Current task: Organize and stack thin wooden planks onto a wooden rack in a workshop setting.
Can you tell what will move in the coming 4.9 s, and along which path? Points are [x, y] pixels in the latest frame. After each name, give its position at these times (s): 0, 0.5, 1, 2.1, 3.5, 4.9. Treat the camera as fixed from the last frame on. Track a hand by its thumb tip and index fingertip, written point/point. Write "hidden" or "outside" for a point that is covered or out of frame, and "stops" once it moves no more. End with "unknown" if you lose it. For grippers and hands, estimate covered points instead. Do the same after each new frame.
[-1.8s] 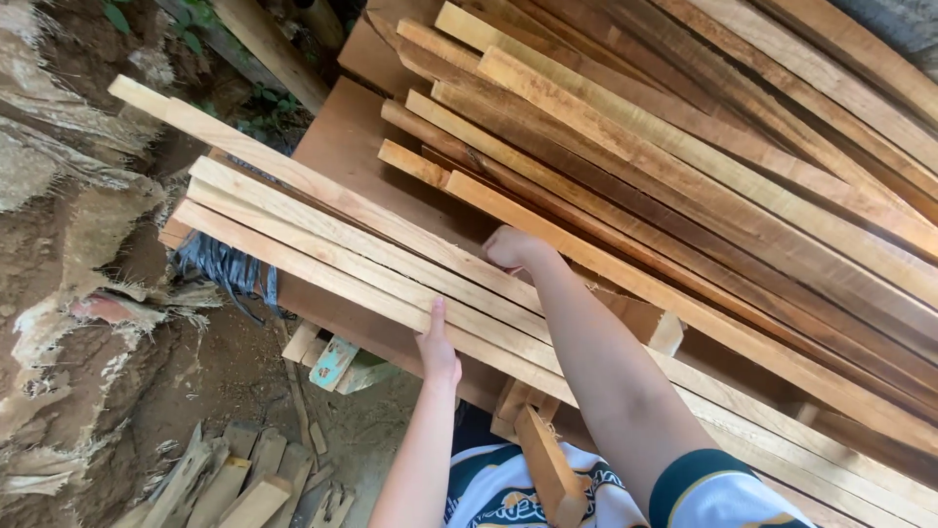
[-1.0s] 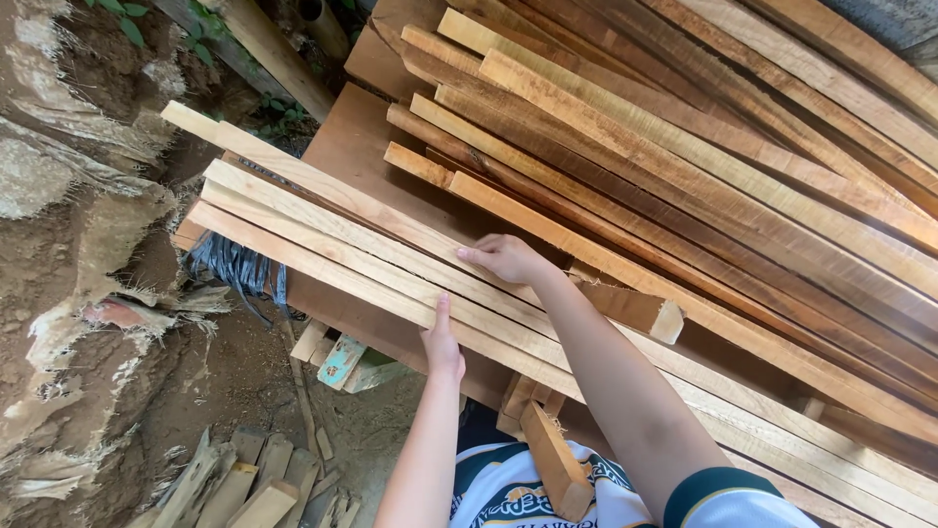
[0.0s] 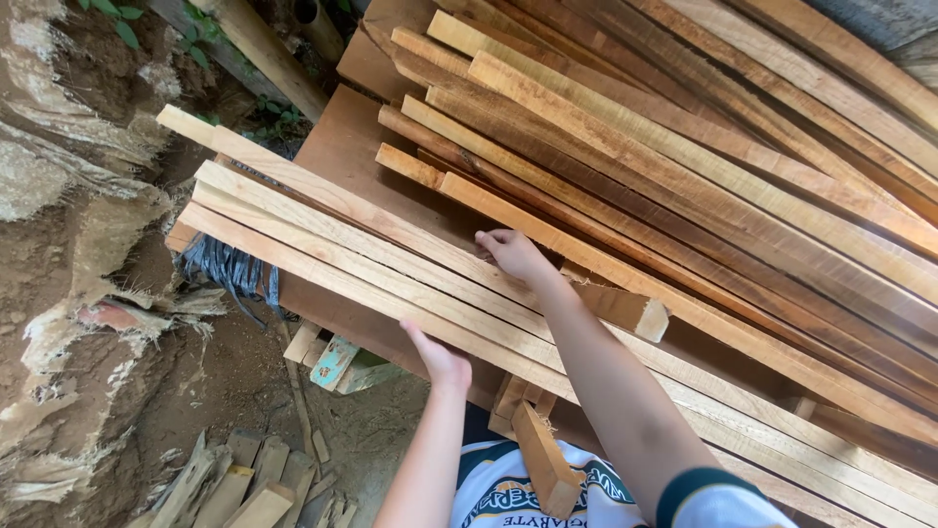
long pale wooden plank with a notched end: [671, 367] [634, 349] [634, 349] [634, 349] [622, 349] [611, 345]
long pale wooden plank: [623, 415] [590, 392] [582, 391] [573, 392] [584, 398] [593, 407]
left hand: [397, 320]/[420, 308] [446, 328]/[467, 317] [444, 327]/[467, 313] [369, 339]/[394, 329] [410, 308]/[418, 317] [605, 421]/[636, 353]
right hand: [474, 239]/[473, 247] [461, 369]/[471, 289] [482, 362]/[473, 290] [485, 365]/[474, 296] [455, 290]/[482, 279] [611, 423]/[653, 353]

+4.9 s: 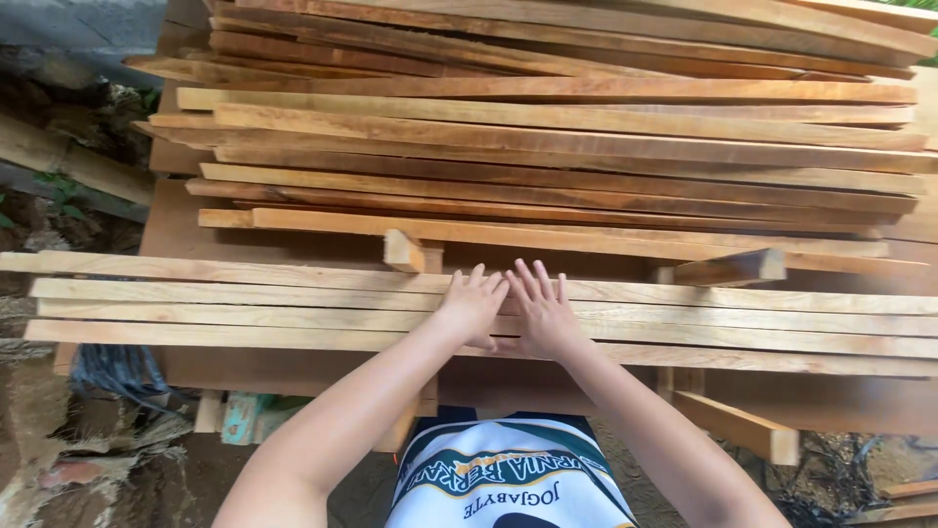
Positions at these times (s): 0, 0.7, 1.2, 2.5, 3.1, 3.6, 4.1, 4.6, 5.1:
long pale wooden plank with a notched end: [506, 286] [506, 286] [506, 286] [544, 297] [550, 295] [531, 284] [515, 288] stops
left hand: [494, 352]/[503, 280] [550, 371]/[551, 283] [656, 352]/[635, 303] [796, 380]/[811, 314] [800, 379]/[814, 310] [800, 377]/[814, 308] [824, 383]/[819, 308] [708, 348]/[693, 330] [587, 366]/[625, 314]
right hand: [497, 350]/[509, 273] [608, 353]/[600, 294] [763, 342]/[766, 313] [908, 302]/[893, 299] [930, 299]/[890, 285] [914, 303]/[873, 289] [915, 303]/[923, 286] [766, 355]/[771, 323] [703, 378]/[711, 312]

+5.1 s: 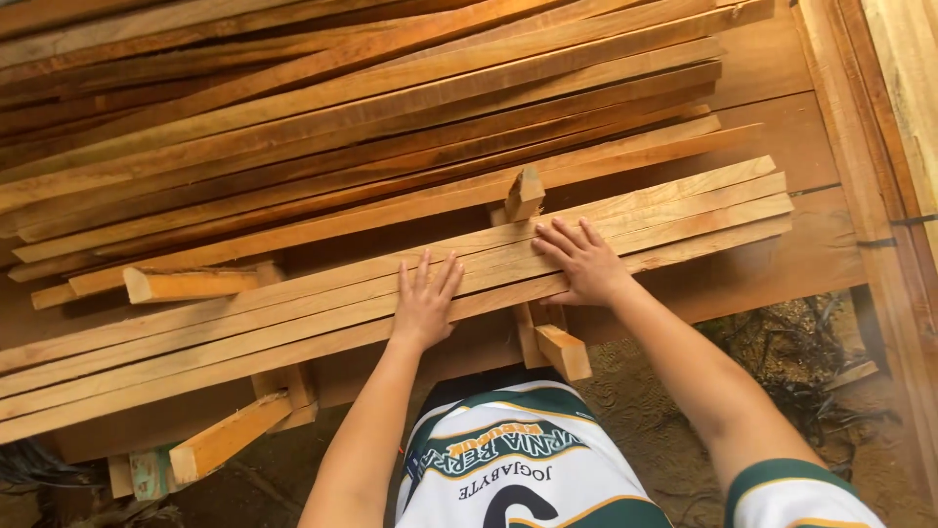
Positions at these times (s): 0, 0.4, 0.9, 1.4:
left hand: [449, 324]/[460, 266] [402, 342]/[374, 273] [375, 345]/[361, 288] [363, 331]/[367, 296]
right hand: [546, 304]/[532, 239] [455, 307]/[449, 259] [383, 350]/[362, 286] [327, 288]/[376, 276]

